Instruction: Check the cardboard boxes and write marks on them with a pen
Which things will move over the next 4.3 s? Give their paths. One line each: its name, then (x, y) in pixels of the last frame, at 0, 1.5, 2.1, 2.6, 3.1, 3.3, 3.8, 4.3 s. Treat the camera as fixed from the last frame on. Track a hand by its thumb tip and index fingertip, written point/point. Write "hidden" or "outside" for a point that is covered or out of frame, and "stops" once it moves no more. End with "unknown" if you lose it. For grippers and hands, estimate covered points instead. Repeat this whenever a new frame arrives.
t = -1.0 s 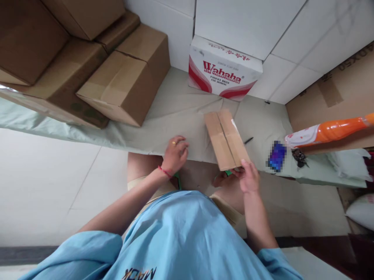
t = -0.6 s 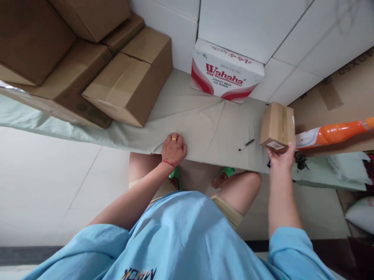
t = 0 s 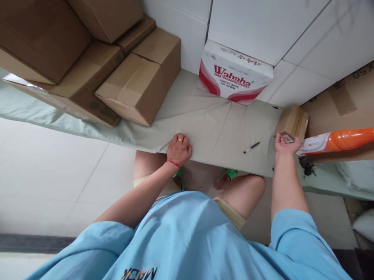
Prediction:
cardboard box with large torn corner: (132, 88) (132, 88) (204, 153) (238, 174) (222, 161) (216, 160) (209, 155) (252, 169)
left hand: (188, 144)/(189, 143) (148, 113)/(99, 83) (174, 144)/(179, 147) (211, 163)/(211, 155) (188, 152)/(191, 155) (179, 148)/(189, 151) (170, 150)/(180, 150) (201, 189)/(205, 153)
right hand: (299, 139)/(290, 135) (229, 148)/(227, 146) (244, 157)/(236, 149) (246, 177)/(245, 179) (246, 181)/(246, 172) (241, 190)/(248, 175) (236, 192)/(241, 179) (267, 188)/(262, 175)

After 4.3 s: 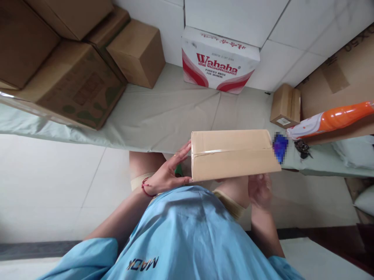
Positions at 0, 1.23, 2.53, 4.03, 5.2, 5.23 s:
cardboard box with large torn corner: (234, 155) (219, 159) (213, 142) (214, 130) stops
pen with black grip: (246, 136) (246, 136) (246, 136) (278, 149) (271, 139) (273, 139)
left hand: (192, 182)/(193, 146) (189, 162)/(189, 146) (191, 158)/(180, 142) (222, 156)/(234, 144) stops
right hand: (259, 174)/(254, 162) (231, 193)/(238, 169) (232, 156)/(238, 142) (268, 144)/(267, 142) (249, 137)/(245, 140) (250, 137)/(245, 140)

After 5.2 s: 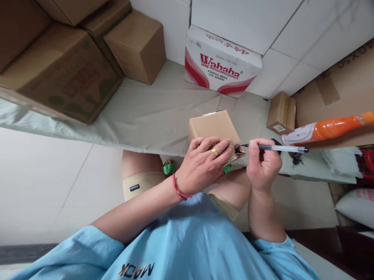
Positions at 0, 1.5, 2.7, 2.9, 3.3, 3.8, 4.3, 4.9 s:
pen with black grip: (275, 148) (270, 150) (243, 138) stops
black smartphone: (276, 143) (276, 143) (275, 147) (274, 148) (272, 155) (263, 168) (255, 177) (276, 150)
left hand: (225, 159)/(234, 149) (226, 158)/(233, 149) (217, 162)/(230, 155) (218, 161)/(230, 155) (218, 162)/(228, 156) (218, 158)/(226, 159) (218, 160)/(228, 151) (218, 159)/(224, 157)
right hand: (252, 144)/(246, 146) (248, 149)/(245, 154) (262, 148)/(282, 147) (262, 151)/(282, 155) (265, 155)/(281, 162) (250, 174)/(267, 166) (231, 182)/(259, 167) (261, 156)/(281, 154)

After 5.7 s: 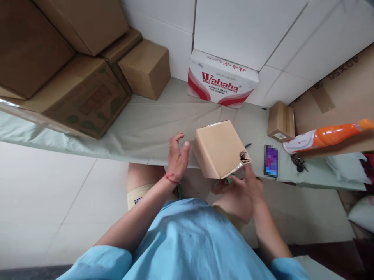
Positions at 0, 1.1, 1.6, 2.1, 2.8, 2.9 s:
cardboard box with large torn corner: (220, 149) (238, 150) (268, 130) (300, 108) stops
left hand: (188, 142)/(185, 137) (210, 175)/(206, 174) unknown
right hand: (229, 174)/(238, 157) (248, 166)/(259, 143) unknown

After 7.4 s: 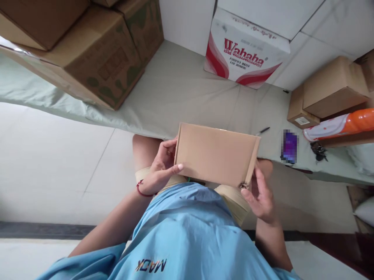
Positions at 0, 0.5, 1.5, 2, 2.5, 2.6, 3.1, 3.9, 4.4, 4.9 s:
cardboard box with small crushed corner: (217, 155) (202, 154) (228, 152) (220, 145) (201, 126) stops
pen with black grip: (264, 131) (264, 131) (264, 131) (264, 131) (264, 131) (264, 131) (259, 131) (270, 164) (265, 152) (248, 151)
left hand: (181, 165)/(178, 142) (176, 163)/(165, 146) (196, 180)/(195, 150) (192, 146)/(189, 123) unknown
right hand: (242, 189)/(254, 162) (223, 192)/(231, 169) (257, 183)/(261, 162) (244, 182)/(254, 158) (228, 152)/(231, 133) (232, 149)/(234, 132) (262, 133)/(258, 129) (271, 157)/(272, 163) (259, 153)/(259, 152) (238, 147)/(236, 150)

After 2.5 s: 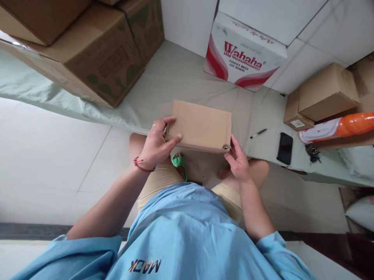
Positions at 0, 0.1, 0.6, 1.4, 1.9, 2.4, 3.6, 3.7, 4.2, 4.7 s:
pen with black grip: (258, 134) (258, 134) (256, 132) (266, 164) (262, 152) (246, 150) (246, 149) (245, 149) (242, 149) (243, 151)
right hand: (226, 152)/(229, 133) (229, 149)/(232, 132) (259, 134)/(256, 130) (268, 157)/(268, 163) (256, 153)/(256, 152) (236, 147)/(234, 149) (236, 145)/(234, 148) (237, 146)/(235, 148) (234, 145)/(232, 148) (234, 147)/(232, 150)

